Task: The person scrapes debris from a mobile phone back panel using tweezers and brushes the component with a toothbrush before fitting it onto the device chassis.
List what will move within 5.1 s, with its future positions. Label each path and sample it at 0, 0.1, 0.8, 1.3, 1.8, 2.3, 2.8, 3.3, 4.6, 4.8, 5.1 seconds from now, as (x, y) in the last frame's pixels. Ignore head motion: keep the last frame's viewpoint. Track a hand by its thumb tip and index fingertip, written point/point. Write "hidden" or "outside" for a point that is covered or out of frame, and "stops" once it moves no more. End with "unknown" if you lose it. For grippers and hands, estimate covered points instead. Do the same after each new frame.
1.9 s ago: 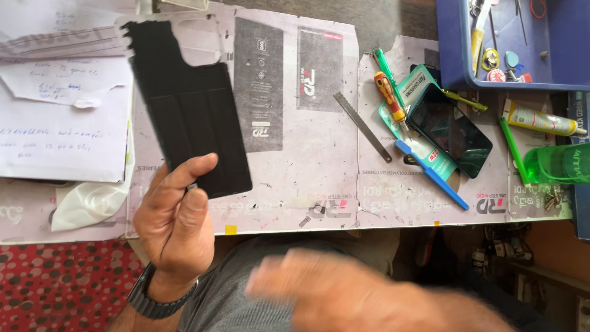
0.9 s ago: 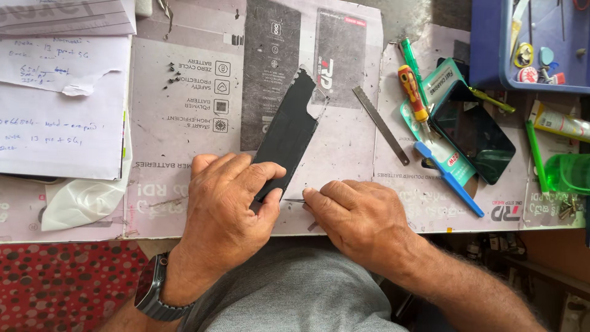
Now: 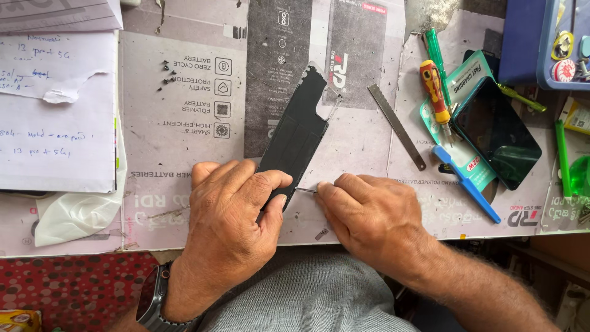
metal tweezers: (312, 191) (312, 190) (314, 181) (316, 180) (317, 176) (326, 175) (355, 216) (367, 204) (363, 214) (363, 211) (366, 207)
right hand: (321, 204)/(319, 193) (320, 208)/(317, 197) (323, 188)/(328, 181) (325, 191)/(327, 181) (326, 189)/(329, 177) (330, 186)/(328, 169) (364, 226)/(341, 174) (323, 205)/(331, 188) (316, 198)/(330, 195) (318, 194)/(334, 192) (322, 194)/(337, 192)

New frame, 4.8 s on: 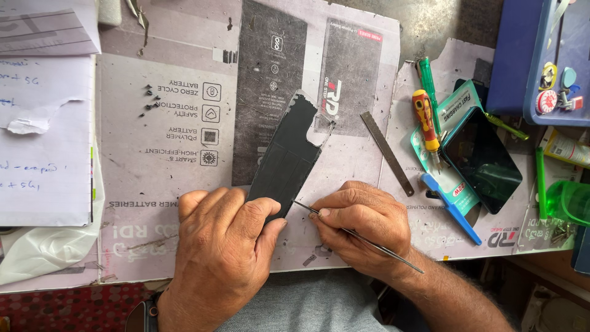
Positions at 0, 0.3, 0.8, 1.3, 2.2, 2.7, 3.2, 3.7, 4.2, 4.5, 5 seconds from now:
black phone back panel: (287, 161) (288, 155) (255, 136) (268, 116) (301, 115) (290, 153) stops
metal tweezers: (359, 238) (361, 234) (338, 207) (353, 188) (370, 202) (357, 220) (359, 220) (353, 229) (361, 234) (364, 228) (358, 225)
left hand: (284, 224)/(276, 202) (279, 221)/(272, 203) (252, 184)/(244, 170) (262, 167)/(255, 149) (287, 181)/(280, 167) (287, 209)/(278, 198) stops
right hand: (313, 218)/(329, 218) (316, 217)/(333, 217) (307, 202)/(313, 198) (320, 176)/(332, 176) (327, 182)/(344, 180) (317, 201)/(331, 204) (315, 202)/(330, 205) (314, 205)/(328, 208) (315, 205)/(330, 209) (317, 207)/(331, 207) (318, 202)/(332, 207)

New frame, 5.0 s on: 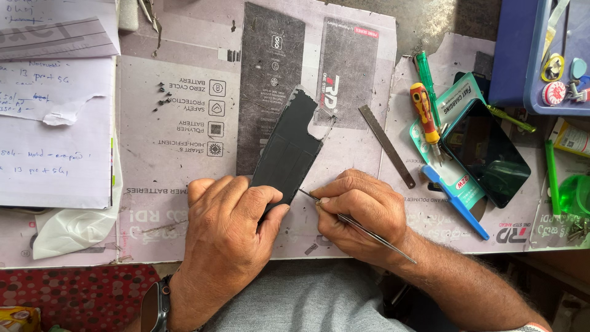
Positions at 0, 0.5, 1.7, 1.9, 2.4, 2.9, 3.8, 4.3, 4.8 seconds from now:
metal tweezers: (358, 226) (356, 228) (356, 231) (371, 213) (300, 223) (347, 251) (356, 226) (363, 219) (355, 223)
left hand: (287, 209)/(276, 196) (288, 210)/(277, 197) (288, 209)/(278, 197) (287, 210)/(277, 198) (285, 213)/(278, 206) (284, 212)/(276, 207) (283, 209)/(275, 202) (279, 211)/(273, 206) (285, 192)/(281, 177)
right hand: (317, 202)/(330, 207) (315, 207)/(327, 210) (315, 206)/(328, 209) (341, 208)/(348, 203) (301, 205)/(301, 192) (335, 254)/(340, 254) (328, 222)/(340, 216) (337, 222)/(339, 208) (321, 218)/(331, 214)

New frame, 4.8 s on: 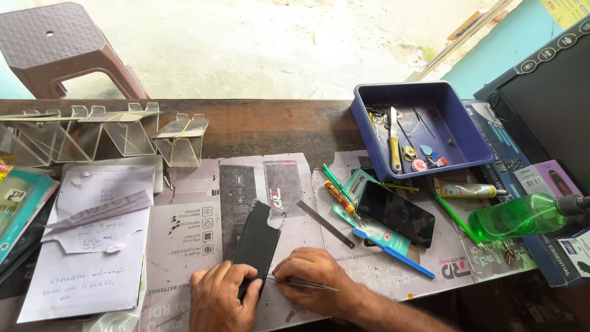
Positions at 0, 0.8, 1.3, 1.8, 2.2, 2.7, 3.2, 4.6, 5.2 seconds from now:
metal tweezers: (303, 283) (310, 287) (308, 287) (305, 282) (316, 274) (269, 298) outside hidden hidden
left hand: (258, 283)/(252, 270) (260, 292)/(252, 284) (257, 291)/(249, 281) (257, 289)/(248, 278) (257, 288)/(248, 278) (254, 290)/(247, 280) (257, 288)/(248, 279) (256, 292)/(248, 281) (256, 295)/(249, 284)
right hand: (280, 288)/(282, 278) (285, 290)/(286, 283) (283, 285)/(285, 280) (281, 282)/(283, 276) (291, 275)/(282, 272) (276, 284)/(264, 272) outside/(313, 325) (296, 258)/(278, 239) (294, 261)/(277, 245)

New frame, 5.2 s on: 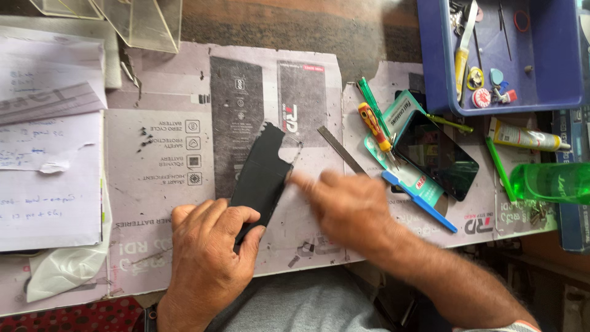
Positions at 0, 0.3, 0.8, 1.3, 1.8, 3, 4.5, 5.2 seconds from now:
black phone back panel: (260, 181) (268, 191) (265, 203) (267, 202) (258, 211) (261, 210) (270, 223) (271, 225)
metal tweezers: hidden (373, 205) (352, 230) (353, 229) (333, 238) (331, 232) (311, 238) (290, 239)
left hand: (261, 230)/(255, 220) (262, 237)/(254, 228) (262, 241)/(249, 231) (270, 232)/(263, 197) (268, 229)/(249, 211) (272, 229)/(251, 209) (287, 242)/(259, 210) (274, 238)/(280, 204)
right hand: (311, 196)/(292, 174) (349, 195)/(334, 176) (321, 222)/(318, 213) (323, 226)/(319, 214) (308, 233)/(308, 222) (299, 219)/(314, 217) (286, 225)/(297, 216) (302, 292)/(289, 256)

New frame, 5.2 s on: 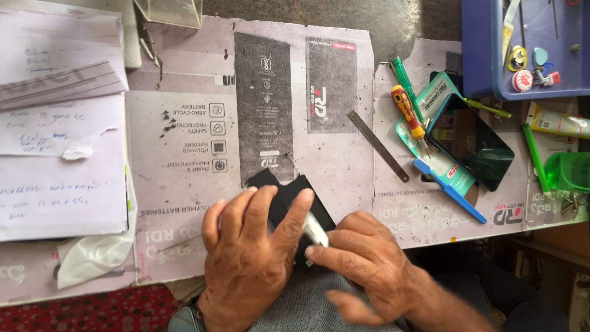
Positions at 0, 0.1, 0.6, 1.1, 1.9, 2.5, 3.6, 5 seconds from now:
black phone back panel: (295, 215) (301, 219) (306, 231) (301, 221) (297, 213) (298, 215) (299, 215) (293, 222)
metal tweezers: (315, 231) (306, 239) (312, 231) (311, 206) (306, 201) (311, 196) (315, 192) (315, 192)
left hand: (297, 228)/(305, 193) (292, 233)/(304, 200) (304, 236)/(294, 202) (303, 233)/(284, 204) (300, 228)/(282, 200) (301, 228)/(282, 199) (302, 228)/(290, 201) (307, 236)/(296, 204)
right hand: (327, 285)/(315, 249) (332, 290)/(309, 254) (328, 255)/(327, 240) (323, 228)/(326, 209) (320, 225)/(320, 204) (317, 220)/(319, 203) (326, 216)/(329, 205) (327, 210)/(330, 203)

